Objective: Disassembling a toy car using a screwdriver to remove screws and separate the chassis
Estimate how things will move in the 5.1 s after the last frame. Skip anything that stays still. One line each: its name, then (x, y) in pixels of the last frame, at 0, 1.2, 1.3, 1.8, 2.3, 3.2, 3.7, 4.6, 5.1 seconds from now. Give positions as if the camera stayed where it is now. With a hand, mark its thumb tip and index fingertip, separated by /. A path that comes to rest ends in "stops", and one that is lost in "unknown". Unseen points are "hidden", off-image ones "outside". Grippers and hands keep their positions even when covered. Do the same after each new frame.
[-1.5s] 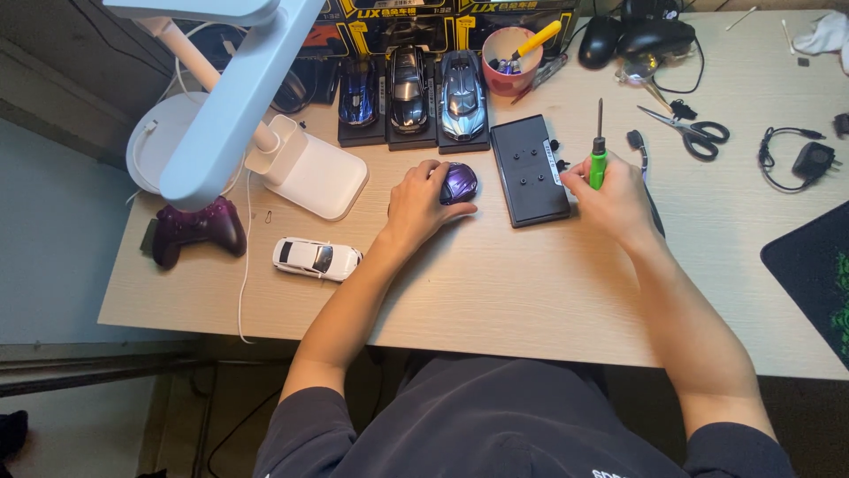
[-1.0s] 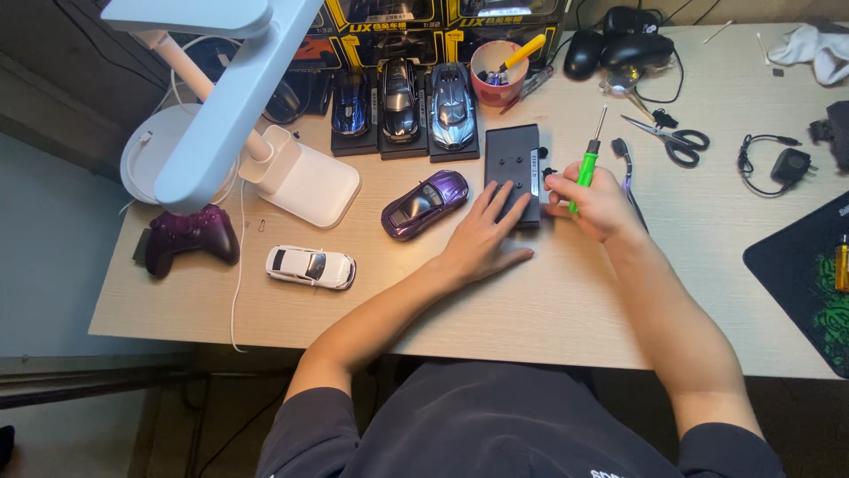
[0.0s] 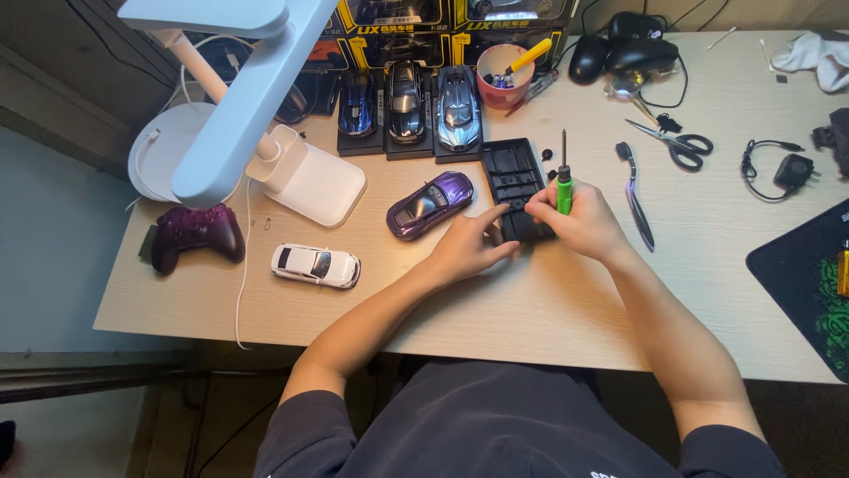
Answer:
green-handled screwdriver: (564, 183) (553, 176) (546, 182) (542, 185) (495, 231) (485, 228) (480, 227) (482, 221) (484, 221)
purple toy car body: (430, 204) (438, 203) (437, 204) (446, 183) (439, 177) (439, 173) stops
black toy car chassis: hidden hidden hidden (456, 184) (447, 177) stops
left hand: (516, 247)/(508, 208) (441, 246)/(417, 187) (439, 235)/(416, 187) (436, 186)/(448, 188) (428, 178)/(460, 185) (429, 175)/(449, 177) (428, 176)/(440, 174) (422, 176)/(451, 183) (423, 175)/(454, 184)
right hand: (533, 207)/(558, 208) (556, 189)/(560, 202) (553, 195)/(550, 196) (547, 194)/(543, 184) (506, 237)/(506, 229) (493, 234)/(501, 233) (489, 231)/(492, 228) (482, 226)/(484, 207) (480, 235)/(494, 208)

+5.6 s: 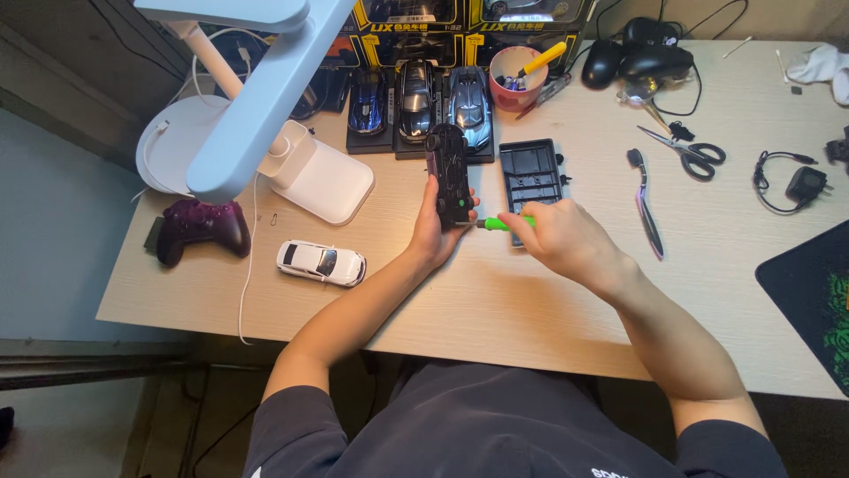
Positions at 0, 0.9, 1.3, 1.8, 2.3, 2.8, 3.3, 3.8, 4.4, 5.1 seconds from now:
green-handled screwdriver: (495, 223) (494, 227) (495, 224) (494, 228) (494, 226) (495, 228) (494, 224) (490, 226) (491, 230) (535, 159)
left hand: (432, 175)/(464, 185) (435, 178)/(450, 182) (434, 178)/(448, 180) (434, 178)/(449, 180) (433, 178)/(447, 180) (433, 178)/(447, 181) (433, 178)/(447, 180) (433, 179)/(446, 180) (434, 180)/(447, 181) (442, 181)/(456, 173)
right hand: (506, 217)/(529, 231) (509, 220)/(526, 227) (511, 219)/(532, 229) (510, 220)/(533, 236) (509, 228)/(517, 226) (505, 235)/(513, 224) (512, 234)/(514, 222) (503, 234)/(500, 228) (506, 236)/(504, 234) (543, 177)/(528, 178)

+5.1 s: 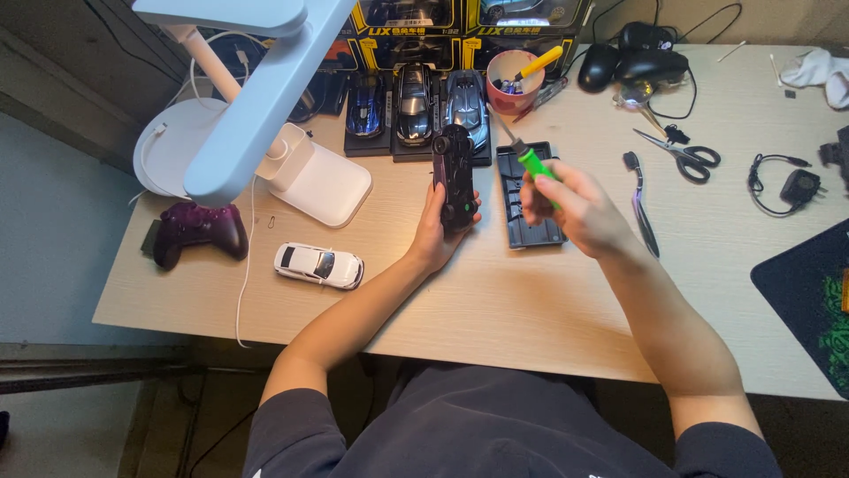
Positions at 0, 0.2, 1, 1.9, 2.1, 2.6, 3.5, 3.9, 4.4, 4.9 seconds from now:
green-handled screwdriver: (531, 161) (514, 187) (506, 195) (512, 191) (510, 190) (531, 170) (535, 170) (536, 170) (534, 176) (525, 178)
purple toy car body: (447, 177) (451, 179) (469, 184) (468, 187) (464, 187) (461, 188) (418, 182) (403, 191) (398, 195) (394, 197)
black toy car chassis: (458, 178) (462, 179) (479, 184) (476, 186) (474, 186) (496, 170) (501, 171) (504, 171) (500, 174) (491, 180)
left hand: (439, 183)/(453, 174) (440, 191)/(452, 174) (466, 199)/(458, 171) (480, 229)/(476, 211) (482, 234)/(476, 216) (474, 222)/(470, 214) (428, 217)/(405, 217) (417, 226)/(380, 215) (406, 231)/(371, 211) (460, 207)/(443, 178)
right hand: (539, 179)/(524, 180) (487, 221)/(500, 193) (465, 233)/(495, 214) (454, 231)/(485, 209) (478, 233)/(505, 215) (491, 209)/(517, 194) (499, 210)/(525, 192) (498, 210)/(523, 190) (497, 212)/(520, 190) (494, 215)/(515, 201)

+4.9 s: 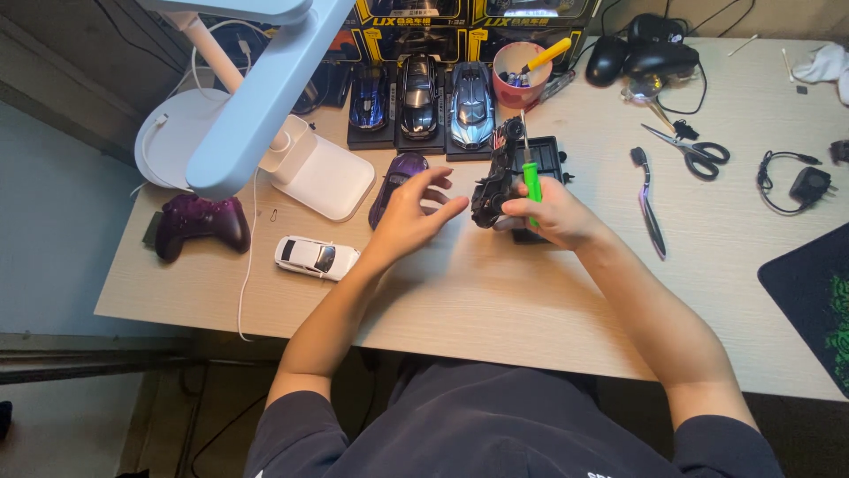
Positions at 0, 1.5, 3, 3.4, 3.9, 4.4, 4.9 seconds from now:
green-handled screwdriver: (531, 174) (575, 172) (569, 204) (613, 178) (607, 178) (625, 187) (644, 170)
black toy car chassis: (497, 175) (477, 210) (494, 211) stops
left hand: (465, 203)/(448, 173) (468, 253)/(451, 212) (446, 166)/(445, 170) (467, 171)/(465, 174) (537, 204)/(534, 205) (512, 165)/(496, 158) (498, 199)/(479, 178)
right hand: (499, 211)/(520, 197) (546, 209)/(566, 199) (550, 211)/(557, 210) (582, 189)/(594, 195) (581, 187)/(594, 198) (595, 186)/(607, 206) (652, 177)/(639, 188)

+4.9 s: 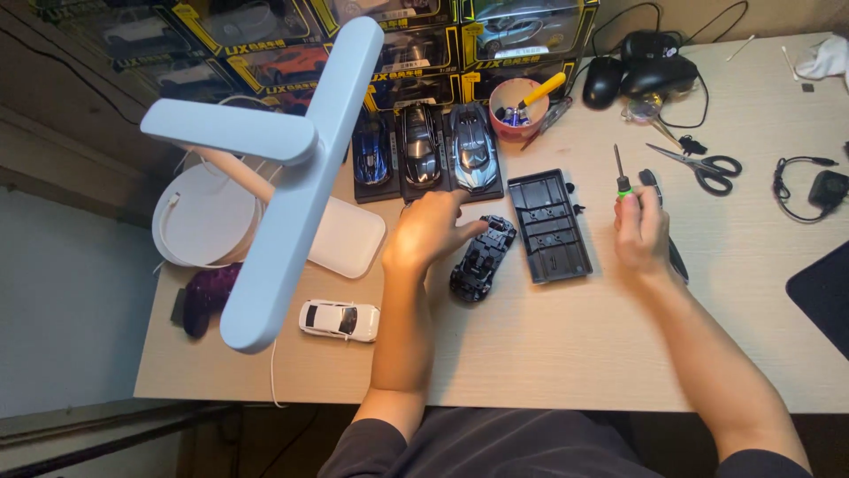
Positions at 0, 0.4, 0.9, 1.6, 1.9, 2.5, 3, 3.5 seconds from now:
green-handled screwdriver: (624, 189) (616, 206) (608, 233) (610, 203) (613, 201) (587, 181) stops
black toy car chassis: (482, 259) (482, 259) (482, 259) (482, 259) (482, 259) (482, 259) (474, 199) (468, 200)
left hand: (482, 229)/(465, 206) (500, 243)/(482, 215) (485, 255)/(462, 225) (479, 231)/(459, 197) (434, 198)/(404, 173) (462, 223)/(439, 185) (471, 240)/(438, 197) (465, 239)/(432, 194)
right hand: (631, 196)/(621, 206) (625, 210)/(616, 223) (615, 237)/(597, 250) (613, 207)/(609, 210) (620, 210)/(623, 206) (586, 197)/(601, 172) (579, 197)/(598, 168) (578, 196)/(595, 170)

